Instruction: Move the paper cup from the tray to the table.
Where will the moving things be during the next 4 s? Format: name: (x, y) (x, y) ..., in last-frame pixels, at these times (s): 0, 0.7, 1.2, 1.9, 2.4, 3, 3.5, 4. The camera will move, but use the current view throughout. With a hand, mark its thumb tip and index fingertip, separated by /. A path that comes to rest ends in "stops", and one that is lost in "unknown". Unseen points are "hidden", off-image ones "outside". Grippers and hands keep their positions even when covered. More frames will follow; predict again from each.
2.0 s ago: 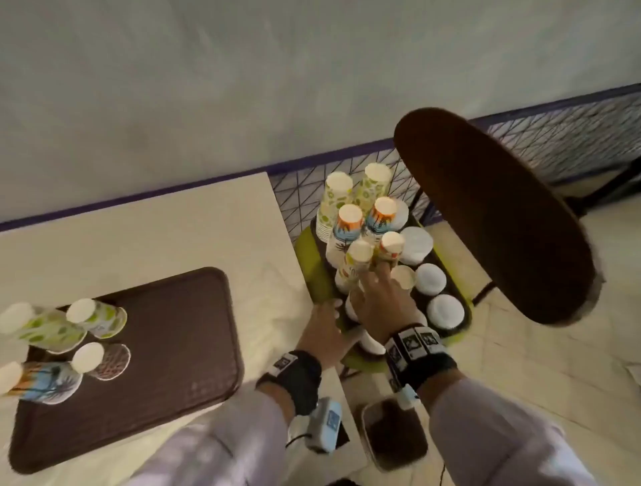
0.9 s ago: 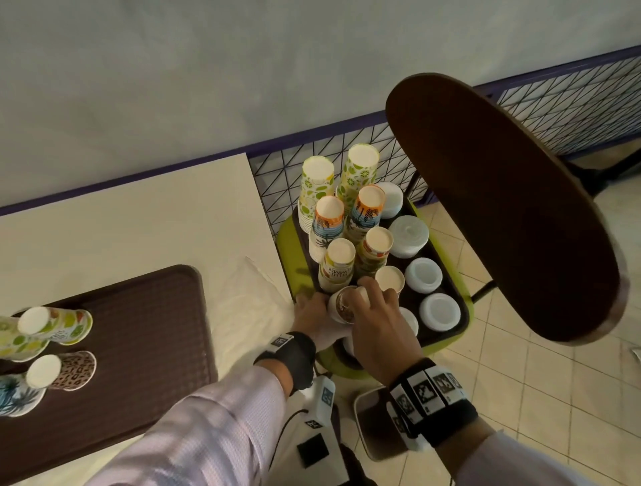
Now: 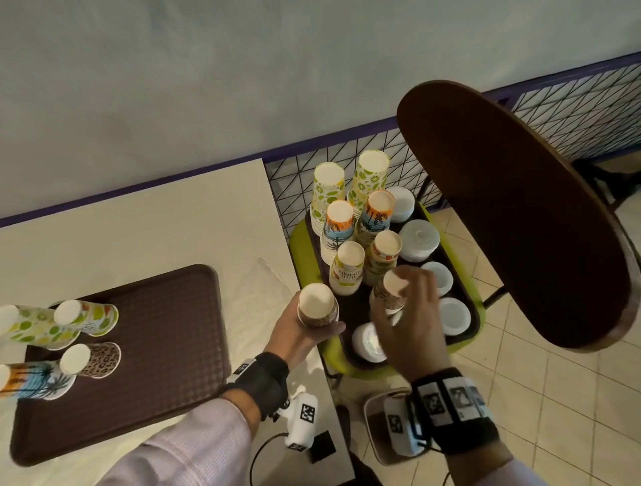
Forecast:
stack of leopard-print paper cups: (317, 306) (318, 307) (313, 304) (248, 271) (225, 237) stops
stack of leopard-print paper cups: (391, 291) (389, 291) (382, 298) (345, 305) (296, 269) (286, 265) (258, 257) (266, 244)
left hand: (344, 334)/(326, 299) (344, 329)/(323, 295) (339, 324)/(318, 291) (277, 281)/(256, 267) (250, 243)/(229, 242) (264, 278)/(249, 257) (283, 268)/(257, 245) (284, 253)/(254, 237)
right hand: (374, 300)/(394, 274) (369, 306)/(387, 276) (367, 312)/(382, 284) (323, 328)/(341, 283) (276, 293)/(293, 258) (272, 290)/(289, 256) (303, 288)/(309, 256) (339, 277)/(342, 247)

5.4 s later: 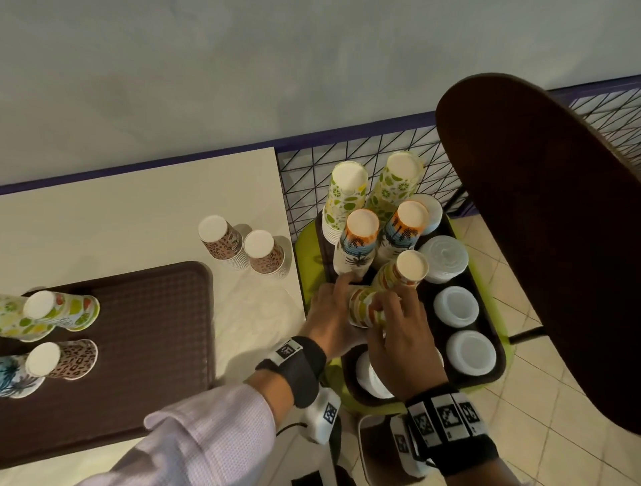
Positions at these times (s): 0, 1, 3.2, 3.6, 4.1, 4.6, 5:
stack of yellow-green lettered paper cups: (365, 307) (303, 302) (224, 291) stops
stack of colourful fruit-print paper cups: (402, 273) (404, 273) (314, 302) (293, 301) (276, 304) (271, 310) (271, 309)
stack of palm-tree paper cups: (357, 241) (357, 241) (357, 241) (357, 241) (352, 244) (349, 253) (357, 261)
left hand: (382, 332)/(357, 275) (329, 326)/(309, 292) (333, 351)/(313, 300) (321, 321)/(307, 296) (302, 313)/(271, 288) (298, 320)/(266, 297) (320, 382)/(299, 380)
right hand: (375, 330)/(375, 307) (375, 281)/(407, 262) (289, 337)/(313, 289) (301, 329)/(312, 281) (352, 242)/(364, 200) (349, 250)/(351, 217) (354, 270)/(363, 241)

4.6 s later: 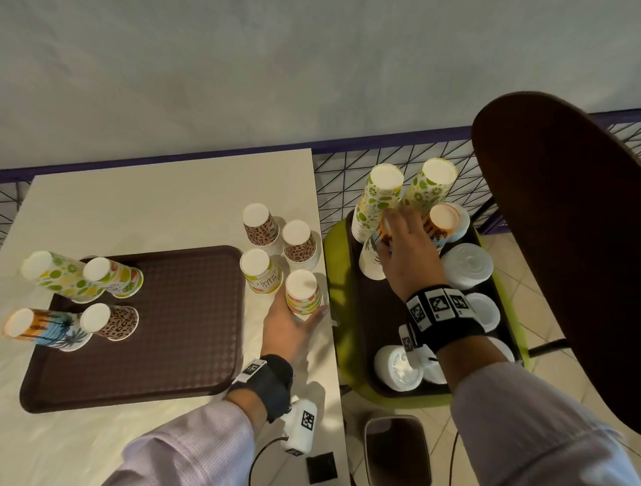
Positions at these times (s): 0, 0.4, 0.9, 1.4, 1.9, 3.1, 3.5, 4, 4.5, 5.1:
stack of palm-tree paper cups: (377, 251) (385, 258) (396, 266) (402, 269) (383, 266) (363, 281) (303, 342) (251, 328) (260, 336) (254, 337)
stack of palm-tree paper cups: (439, 225) (439, 225) (439, 225) (439, 225) (439, 225) (426, 245) (448, 268) (379, 319) (362, 330) (332, 356)
left hand: (326, 307)/(297, 283) (343, 365)/(323, 361) (401, 301)/(353, 247) (413, 300)/(376, 240) (403, 291)/(379, 259) (384, 313)/(370, 279) (325, 370)/(307, 320) (277, 357)/(256, 312) (284, 361)/(255, 315) (339, 411)/(319, 353)
right hand: (381, 245)/(386, 214) (385, 263)/(396, 237) (409, 278)/(419, 252) (409, 278)/(416, 252) (477, 252)/(493, 226) (401, 269)/(435, 240) (410, 283)/(452, 253) (350, 340)/(390, 290) (333, 355)/(375, 301) (312, 387)/(340, 326)

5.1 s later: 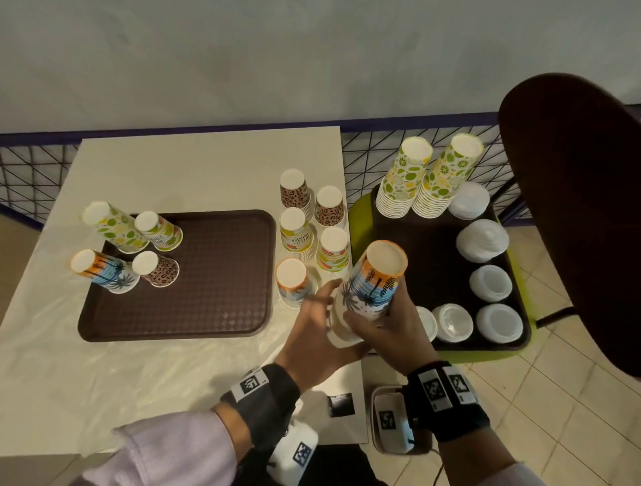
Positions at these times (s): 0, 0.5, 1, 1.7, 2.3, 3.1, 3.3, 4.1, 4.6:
stack of palm-tree paper cups: (371, 286) (345, 298) (332, 325) (331, 341) stops
tall stack of lime-print paper cups: (448, 175) (448, 175) (448, 175) (448, 175) (448, 175) (443, 183) (449, 197) (439, 208) (436, 211)
left hand: (368, 341)/(355, 288) (366, 329)/(352, 290) (351, 345)/(336, 311) (341, 411)/(322, 400) (443, 273)/(419, 247) (425, 206)/(373, 183) (431, 196)/(380, 171) (418, 208)/(391, 189) (419, 206)/(379, 186)
right hand: (346, 319)/(371, 273) (345, 321)/(354, 281) (386, 293)/(378, 277) (423, 282)/(421, 274) (465, 222)/(490, 186) (452, 170)/(464, 139) (456, 190)/(470, 157) (427, 225)/(463, 196) (426, 228)/(462, 202)

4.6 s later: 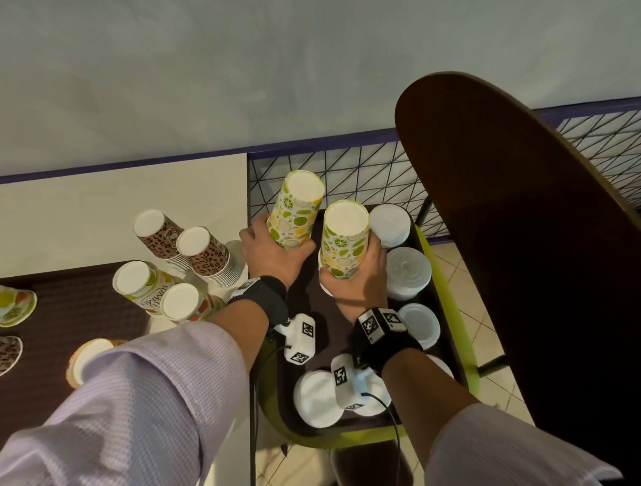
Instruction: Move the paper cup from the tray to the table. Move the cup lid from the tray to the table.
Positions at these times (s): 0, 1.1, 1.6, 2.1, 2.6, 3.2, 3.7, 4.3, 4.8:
tall stack of lime-print paper cups: (295, 210) (196, 195) outside outside outside outside stops
tall stack of lime-print paper cups: (344, 243) (369, 212) (296, 320) outside outside outside outside stops
left hand: (313, 241)/(270, 219) (273, 246)/(225, 210) outside outside outside outside/(7, 477) outside outside (349, 471)/(302, 378)
right hand: (323, 267)/(363, 231) (327, 251)/(385, 201) (240, 397)/(320, 274) outside outside outside/(113, 440) outside/(147, 458) outside (352, 450)/(369, 390)

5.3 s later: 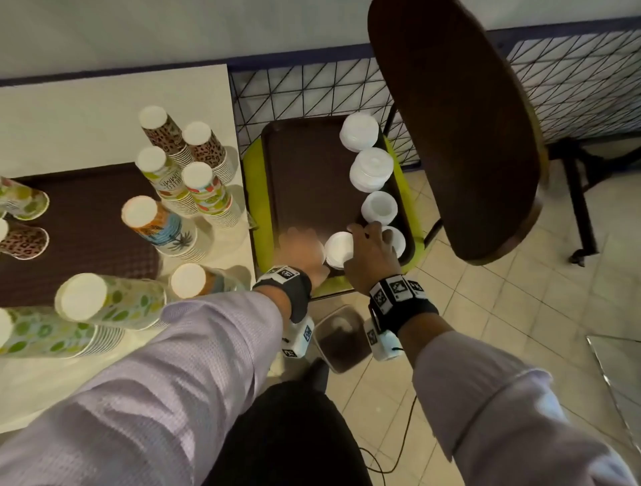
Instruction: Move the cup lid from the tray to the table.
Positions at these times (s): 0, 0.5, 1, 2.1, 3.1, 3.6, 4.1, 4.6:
stack of white cup lids: (314, 253) (309, 251) (302, 246) (224, 228) outside outside outside outside
stack of white cup lids: (340, 250) (332, 251) (328, 252) (313, 200) outside outside outside outside
left hand: (325, 269)/(311, 236) (325, 268)/(301, 237) (314, 268)/(307, 234) (247, 264)/(220, 200) outside outside outside outside
right hand: (353, 265)/(354, 229) (339, 269)/(335, 230) (328, 267)/(329, 240) (289, 228)/(306, 186) outside outside outside outside

